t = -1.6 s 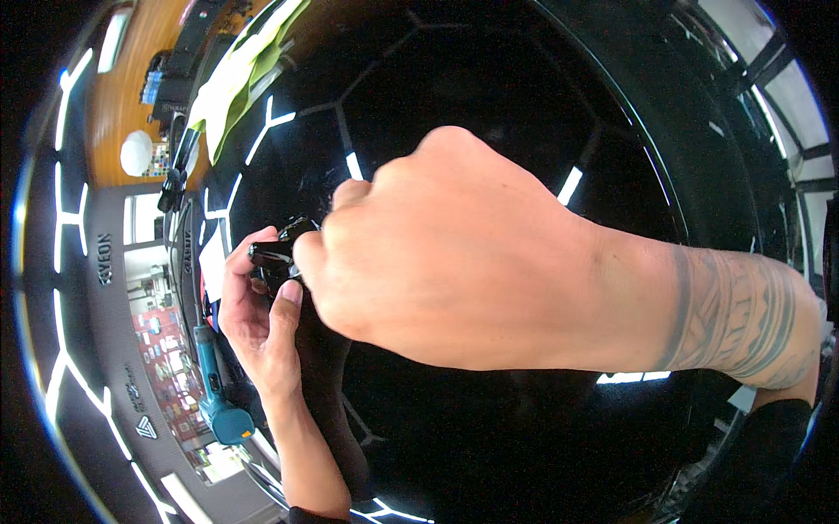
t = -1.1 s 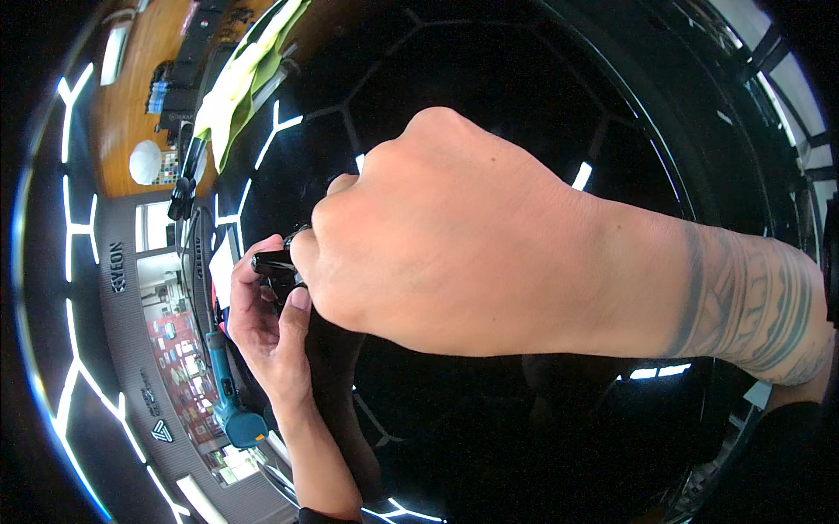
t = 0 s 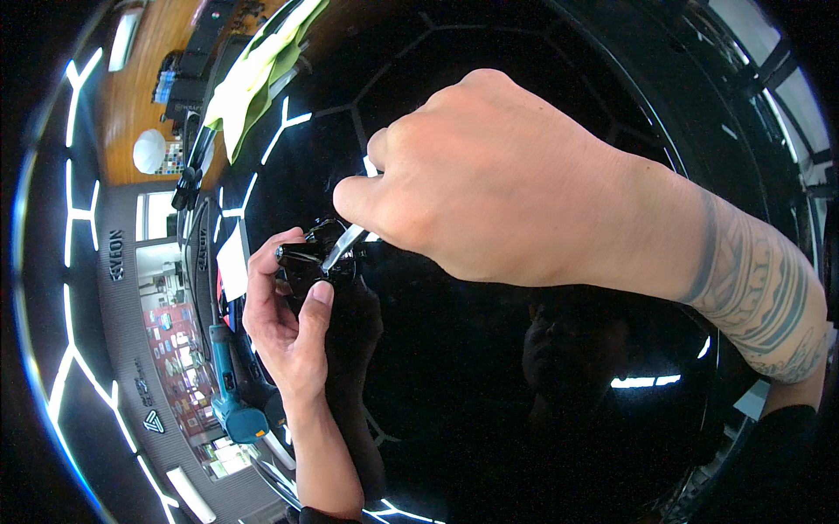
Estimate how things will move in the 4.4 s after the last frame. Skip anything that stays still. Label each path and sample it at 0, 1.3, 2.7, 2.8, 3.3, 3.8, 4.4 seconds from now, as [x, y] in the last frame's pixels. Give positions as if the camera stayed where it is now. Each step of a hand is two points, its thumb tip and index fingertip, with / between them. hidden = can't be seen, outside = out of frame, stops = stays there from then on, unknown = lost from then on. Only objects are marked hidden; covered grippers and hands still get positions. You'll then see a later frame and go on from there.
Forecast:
slim silver utility knife: [357, 231] [360, 182] [388, 195] [385, 196] [380, 186] [381, 182] outside
left hand: [324, 288]/[296, 245] [337, 246]/[298, 209] [312, 313]/[267, 235] [309, 311]/[265, 236] [304, 308]/[269, 236] [307, 304]/[274, 230] [296, 251]/[293, 225]
right hand: [382, 216]/[390, 206] [391, 182]/[394, 168] [416, 184]/[430, 163] [413, 184]/[431, 160] [408, 171]/[423, 151] [407, 163]/[421, 143] outside/[511, 19]

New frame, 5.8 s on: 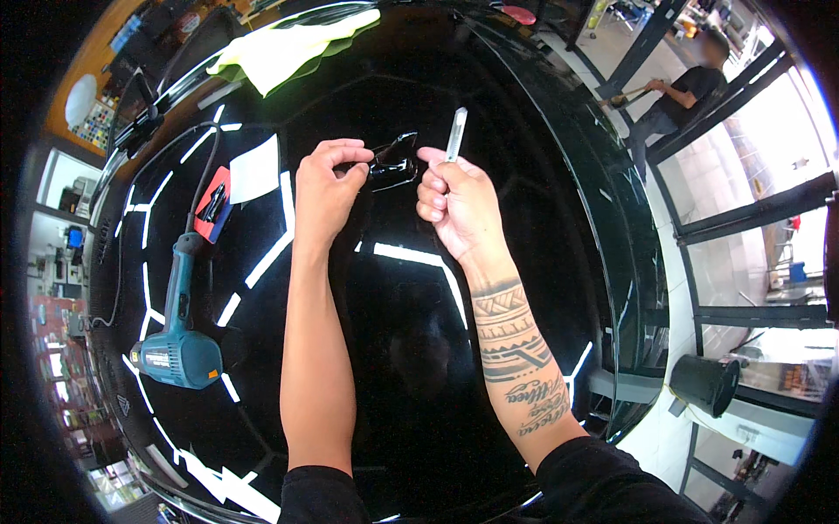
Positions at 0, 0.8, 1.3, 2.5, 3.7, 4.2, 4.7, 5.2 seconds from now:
slim silver utility knife: [454, 148] [452, 132] [450, 134] [449, 135] [449, 135] [447, 134] stops
left hand: [361, 168]/[366, 157] [367, 172]/[368, 167] [371, 176]/[365, 167] [372, 176]/[365, 165] [374, 174]/[371, 170] [392, 175]/[380, 167] [378, 164]/[371, 164] [372, 166]/[367, 161]
right hand: [432, 163]/[420, 152] [437, 158]/[437, 147] [437, 159]/[437, 146] [437, 163]/[438, 149] [436, 165]/[434, 149] stops

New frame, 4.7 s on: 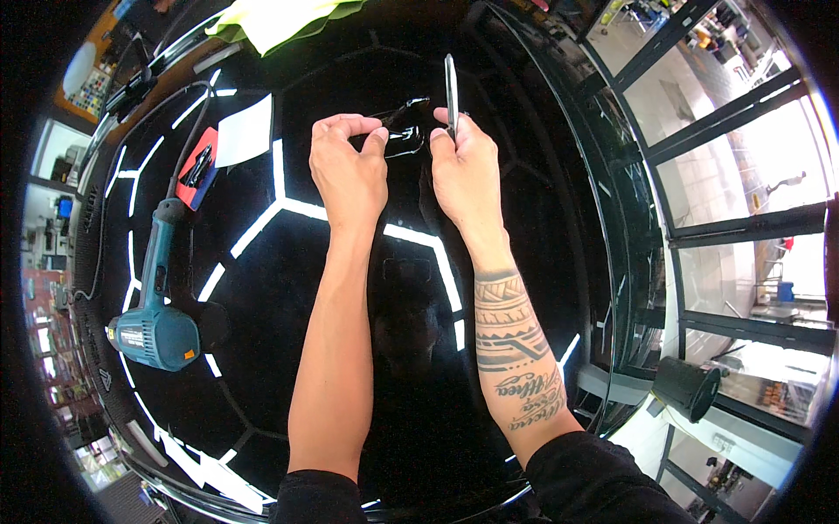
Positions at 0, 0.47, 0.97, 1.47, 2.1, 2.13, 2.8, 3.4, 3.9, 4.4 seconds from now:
left hand: [379, 131]/[372, 131] [372, 133]/[366, 128] [373, 137]/[369, 136] [373, 138]/[370, 138] [368, 148]/[369, 145] [367, 147]/[367, 144] [365, 139]/[365, 138] [370, 138]/[367, 133] stops

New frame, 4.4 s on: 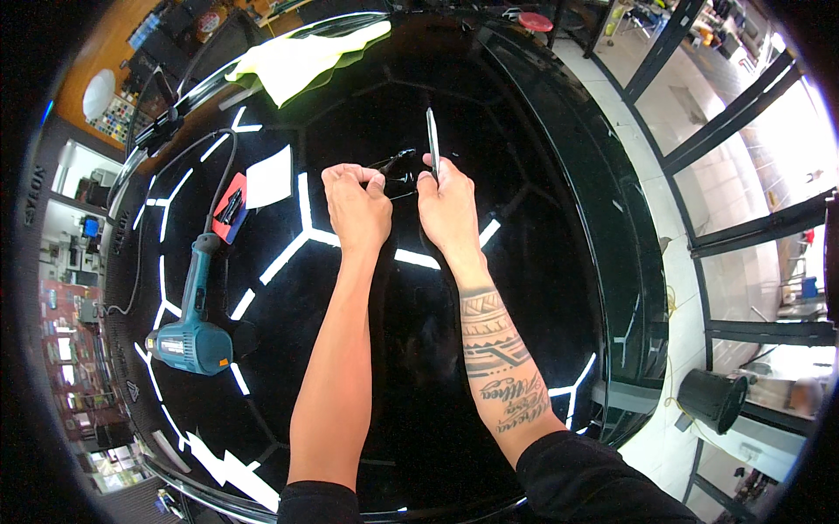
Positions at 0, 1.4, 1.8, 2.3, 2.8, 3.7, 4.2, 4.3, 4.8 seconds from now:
slim silver utility knife: [434, 147] [430, 148] [429, 145] [429, 146] [427, 145] [426, 146] [427, 144] [432, 144] [464, 146]
left hand: [378, 177]/[370, 181] [372, 179]/[364, 178] [373, 177]/[362, 175] [365, 179]/[360, 175] [356, 173]/[347, 162] [361, 181]/[358, 173] [368, 178]/[360, 180] [369, 176]/[360, 178] [362, 178]/[360, 173]
right hand: [424, 172]/[426, 159] [421, 172]/[424, 157] [421, 170]/[423, 157] [420, 171]/[423, 156] [419, 171]/[420, 167] [419, 172]/[424, 156] [419, 171]/[423, 158] [422, 168]/[426, 156] [442, 161]/[438, 151]

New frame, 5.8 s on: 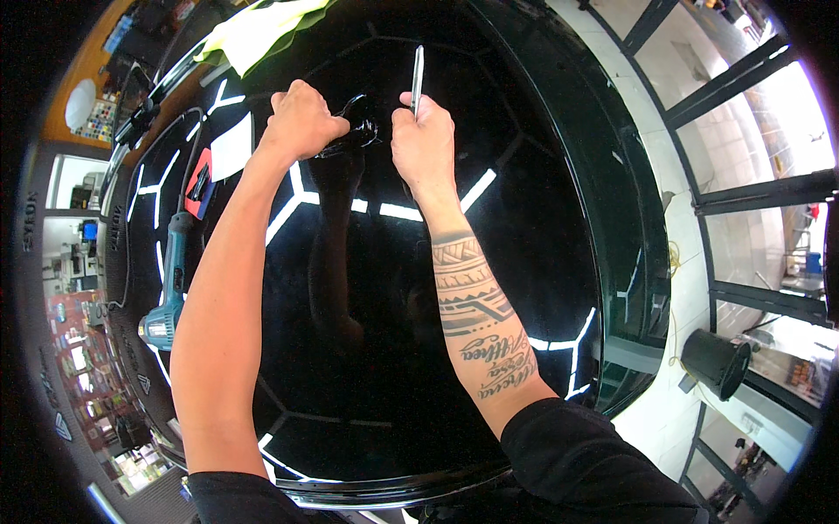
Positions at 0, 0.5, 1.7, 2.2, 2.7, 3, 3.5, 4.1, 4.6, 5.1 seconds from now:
slim silver utility knife: [417, 85] [420, 85] [418, 86] [416, 87] [425, 84] [423, 70] [282, 133] [304, 149] [310, 145] [312, 142]
left hand: [337, 126]/[316, 118] [301, 105]/[309, 112] [340, 140]/[331, 135] [342, 138]/[338, 133] [327, 145]/[318, 127] [305, 135]/[310, 126] [272, 114]/[284, 126] [291, 133]/[285, 136] [297, 130]/[290, 132] [298, 127]/[290, 126]
right hand: [400, 110]/[406, 101] [405, 110]/[408, 99] [403, 113]/[407, 99] [401, 116]/[407, 102] [405, 114]/[406, 97] [411, 91]/[395, 90] [383, 112]/[376, 95] [366, 121]/[366, 103] stops

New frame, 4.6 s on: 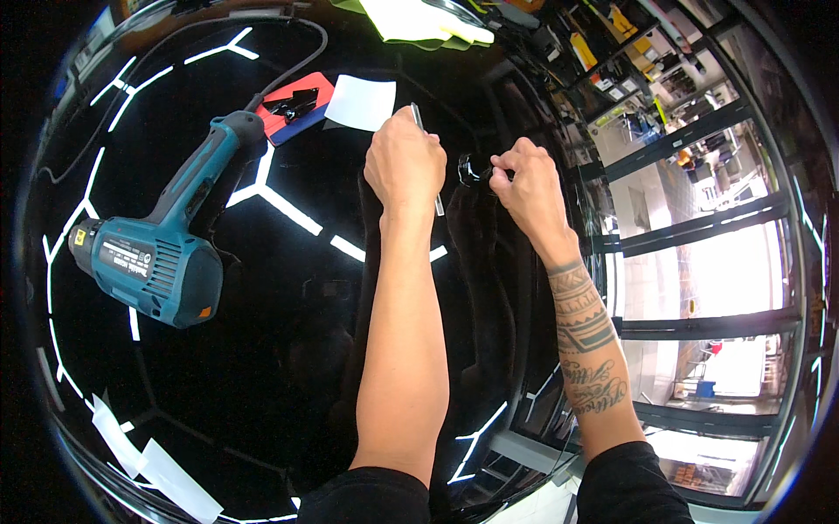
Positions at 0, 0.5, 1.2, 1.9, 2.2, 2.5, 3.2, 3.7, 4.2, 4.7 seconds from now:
slim silver utility knife: [427, 159] [432, 157] [413, 189] [404, 220] [406, 222] [405, 224] [400, 220] [399, 219] [403, 219] [412, 216]
left hand: [427, 137]/[414, 132] [430, 135]/[418, 128] [429, 168]/[423, 148] [413, 190]/[405, 171] [412, 196]/[400, 180] [408, 194]/[402, 175] [404, 187]/[395, 171] [405, 184]/[395, 166] [407, 182]/[399, 169] [417, 179]/[410, 166]
right hand: [498, 172]/[497, 162] [494, 173]/[498, 163] [487, 165]/[495, 157] [493, 172]/[495, 167] [511, 25]/[531, 19] [610, 42]/[586, 44] [616, 146]/[581, 117] [470, 196]/[486, 165] [469, 182]/[483, 171] [494, 173]/[494, 162]

